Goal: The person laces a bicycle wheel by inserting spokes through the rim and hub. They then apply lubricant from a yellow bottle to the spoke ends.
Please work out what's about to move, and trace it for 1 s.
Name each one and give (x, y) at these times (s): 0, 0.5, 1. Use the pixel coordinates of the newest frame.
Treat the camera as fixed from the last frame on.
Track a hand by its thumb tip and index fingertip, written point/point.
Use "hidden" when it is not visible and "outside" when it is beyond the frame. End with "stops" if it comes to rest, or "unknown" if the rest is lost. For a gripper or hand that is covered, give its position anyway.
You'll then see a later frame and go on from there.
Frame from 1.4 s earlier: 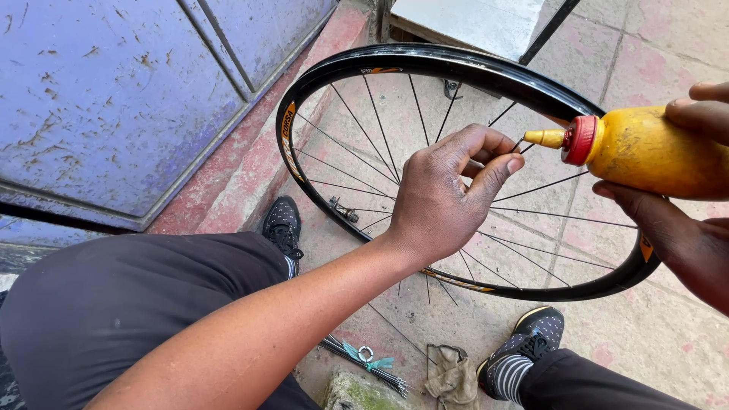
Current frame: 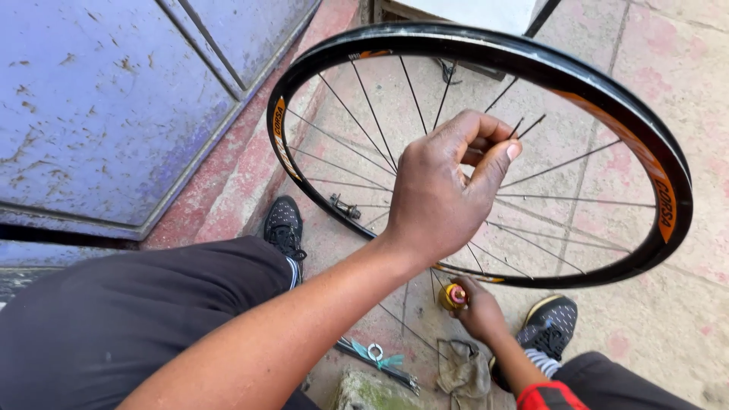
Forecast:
right hand: (458, 318)/(457, 283) (499, 320)/(497, 304) (561, 193)/(533, 142)

